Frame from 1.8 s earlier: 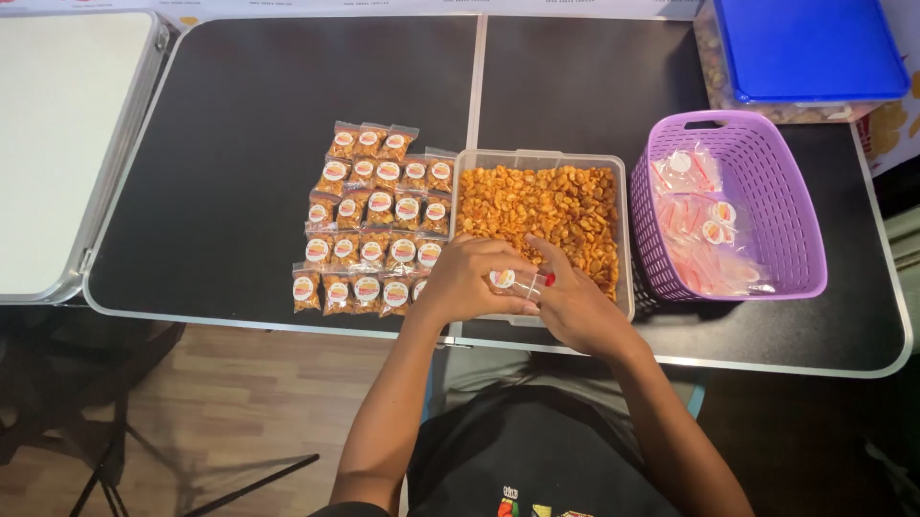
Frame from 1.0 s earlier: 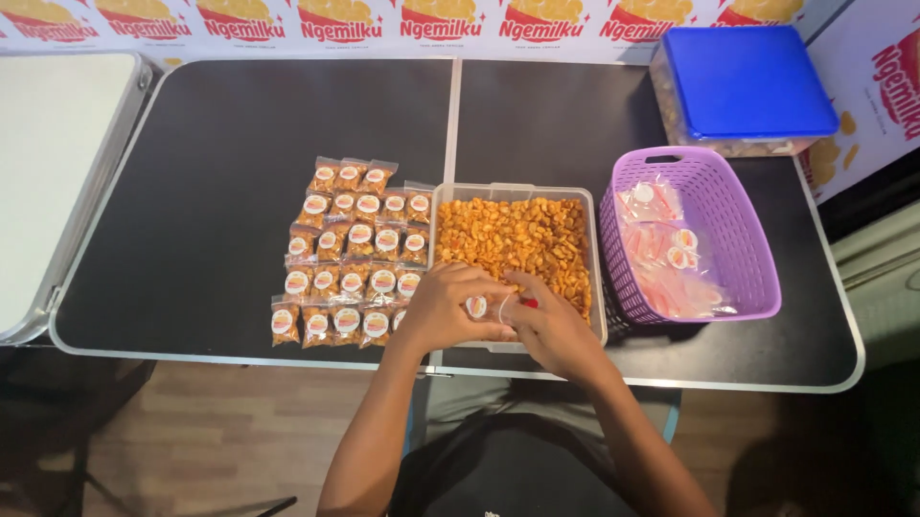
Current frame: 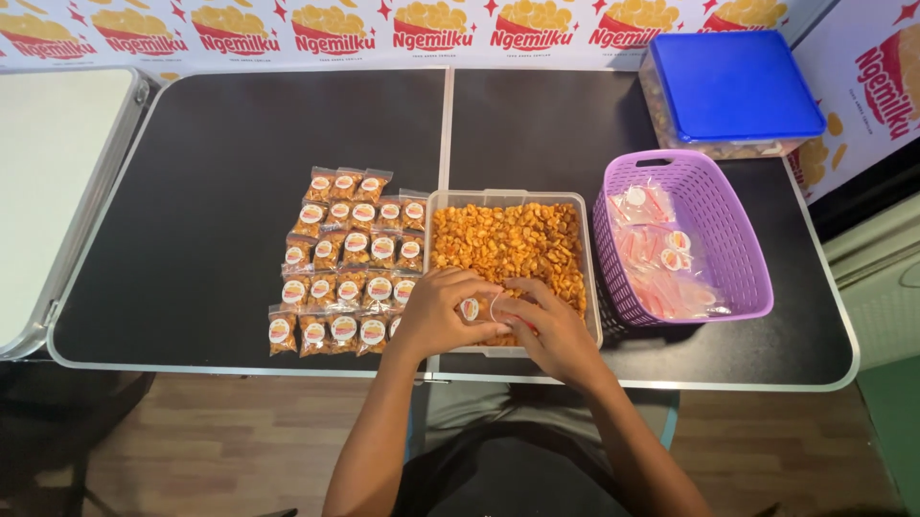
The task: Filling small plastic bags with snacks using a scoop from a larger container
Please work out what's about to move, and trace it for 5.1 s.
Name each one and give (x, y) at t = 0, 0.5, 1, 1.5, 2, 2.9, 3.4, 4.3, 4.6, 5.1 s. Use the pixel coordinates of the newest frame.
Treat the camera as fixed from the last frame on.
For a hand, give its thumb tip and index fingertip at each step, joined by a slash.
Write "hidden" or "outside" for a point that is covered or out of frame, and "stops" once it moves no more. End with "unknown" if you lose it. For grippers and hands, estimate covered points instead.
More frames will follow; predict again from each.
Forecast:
small clear plastic bag with round label: (480, 309) (482, 310) (483, 309) (480, 307) (477, 300) (471, 290) stops
small red plastic scoop: (523, 322) (519, 320) (523, 323) (527, 320) (533, 318) (532, 321) (530, 307) (565, 213) (545, 217) (535, 220)
left hand: (508, 333)/(505, 294) (511, 331)/(504, 298) (507, 333)/(506, 295) (508, 333)/(502, 292) (505, 330)/(496, 284) (501, 310)/(489, 275) (498, 303)/(485, 270) stops
right hand: (509, 319)/(498, 311) (510, 316)/(497, 309) (512, 323)/(493, 303) (512, 319)/(501, 308) (556, 322)/(558, 307) (556, 339)/(566, 328) (552, 322)/(552, 314) (569, 219)/(570, 213) (548, 211)/(548, 210) (538, 208)/(533, 210)

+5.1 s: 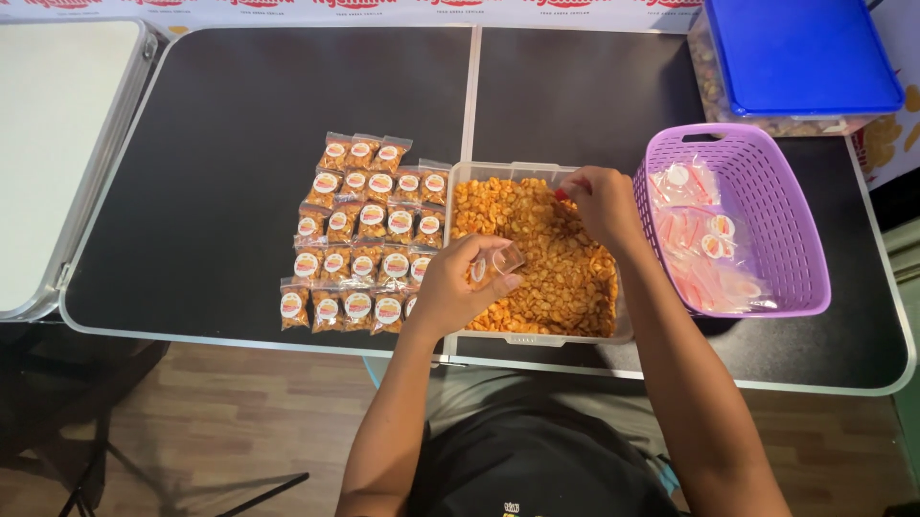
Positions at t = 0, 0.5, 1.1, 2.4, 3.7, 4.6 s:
small red plastic scoop: (562, 195) (538, 234) (535, 296) (554, 282) (551, 290) (548, 295)
right hand: (566, 181)/(561, 183) (546, 222)/(535, 225) (558, 307)/(545, 303) (566, 273)/(562, 266) (567, 276)/(562, 265) (561, 282)/(553, 278)

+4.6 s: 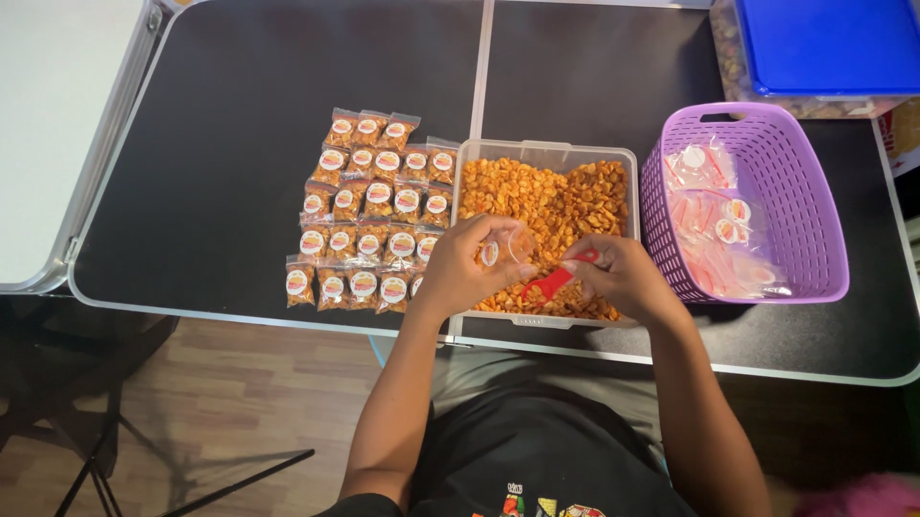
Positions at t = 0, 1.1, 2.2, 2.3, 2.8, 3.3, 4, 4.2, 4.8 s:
small clear plastic bag with round label: (505, 250) (502, 250) (502, 253) (502, 253) (503, 252) (500, 251) (454, 230) (462, 233) (468, 250)
small red plastic scoop: (556, 279) (558, 284) (554, 245) (554, 244) (549, 242) (541, 243) (581, 244) (569, 255) (568, 258)
left hand: (534, 274)/(519, 228) (533, 275)/(518, 228) (535, 281)/(522, 235) (537, 280)/(523, 233) (537, 279)/(522, 233) (531, 276)/(517, 233) (440, 234)/(470, 197) (456, 234)/(481, 201) (438, 231)/(494, 209)
right hand: (570, 266)/(562, 262) (578, 273)/(568, 270) (569, 240)/(571, 234) (564, 242)/(565, 236) (559, 243)/(560, 235) (554, 254)/(550, 253) (600, 247)/(603, 245) (587, 254)/(588, 245) (581, 257)/(582, 249)

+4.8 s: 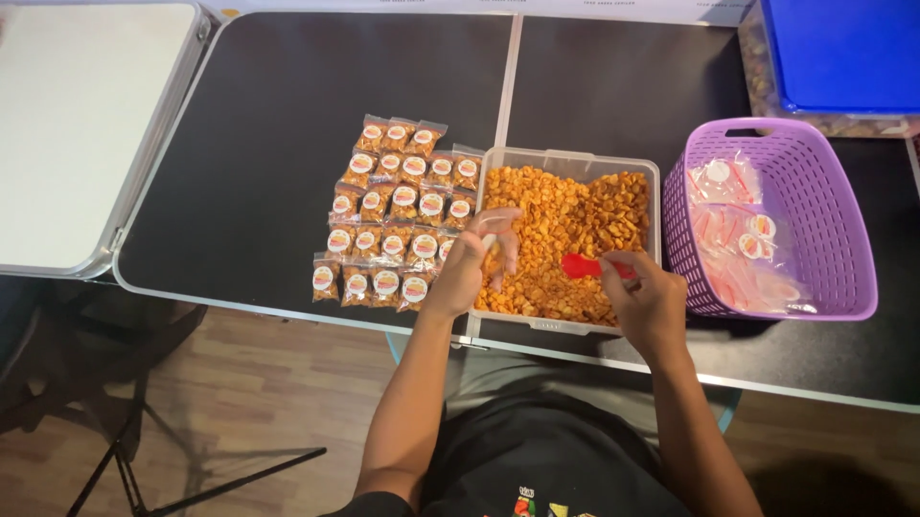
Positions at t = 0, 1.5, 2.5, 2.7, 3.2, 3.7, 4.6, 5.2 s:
small clear plastic bag with round label: (492, 254) (502, 247) (512, 254) stops
small red plastic scoop: (589, 267) (587, 269) (574, 285) (576, 284) (576, 288) (578, 289) stops
left hand: (464, 234)/(518, 215) (502, 254)/(521, 222) (527, 261)/(530, 225) (528, 263)/(531, 226) (531, 263)/(534, 224) (532, 270)/(537, 229) (532, 273)/(533, 234) (532, 274)/(531, 234)
right hand: (603, 267)/(604, 259) (601, 270)/(599, 262) (591, 280)/(580, 270) (593, 277)/(582, 268) (595, 280)/(583, 274) (595, 280)/(585, 278) (585, 293)/(574, 288) (591, 286)/(582, 284)

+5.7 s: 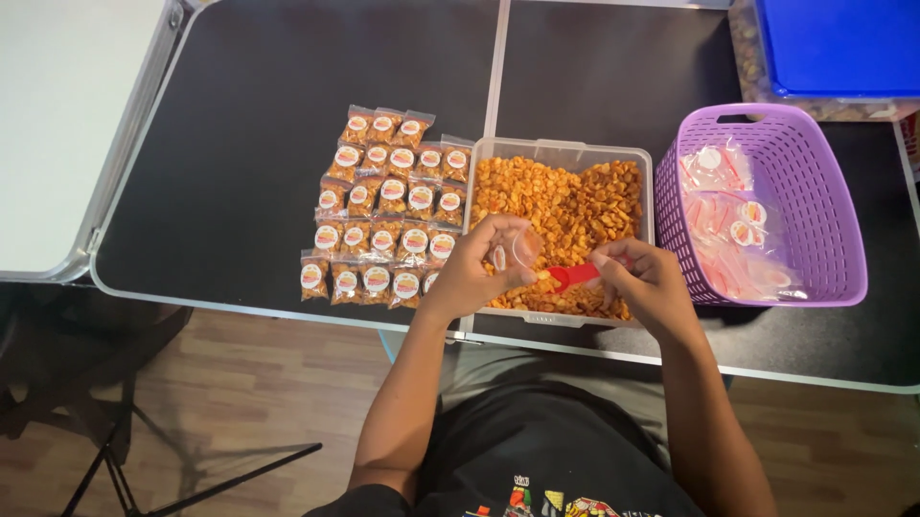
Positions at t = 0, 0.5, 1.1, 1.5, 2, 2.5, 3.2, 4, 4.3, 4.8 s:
small red plastic scoop: (578, 273) (584, 258) (601, 246) (581, 256) (560, 253) (596, 246) (575, 260) stops
left hand: (533, 280)/(523, 227) (537, 281)/(529, 232) (543, 280)/(532, 228) (546, 281)/(534, 230) (546, 282)/(536, 231) (505, 245)/(525, 222) (505, 246)/(515, 195) (519, 250)/(538, 221) (510, 241)/(533, 220) (489, 237)/(522, 196)
right hand: (595, 259)/(588, 257) (609, 245)/(606, 246) (631, 243)/(629, 234) (607, 257)/(605, 254) (576, 272)/(570, 268) (620, 266)/(623, 263) (584, 268)/(586, 258) stops

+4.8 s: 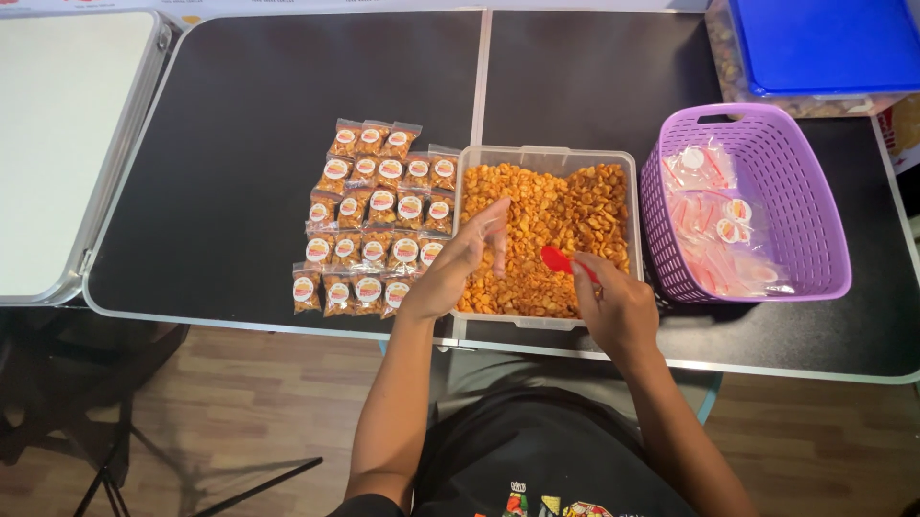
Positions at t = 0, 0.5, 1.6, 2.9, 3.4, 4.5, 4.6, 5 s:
small red plastic scoop: (562, 261) (561, 263) (561, 264) (551, 268) stops
left hand: (476, 243)/(508, 202) (507, 272)/(508, 223) (505, 274)/(508, 225) (505, 269)/(511, 228) (515, 281)/(511, 228) stops
right hand: (574, 270)/(573, 259) (571, 271)/(569, 260) (571, 271)/(571, 259) (567, 268)/(558, 256) (564, 252)/(561, 247) stops

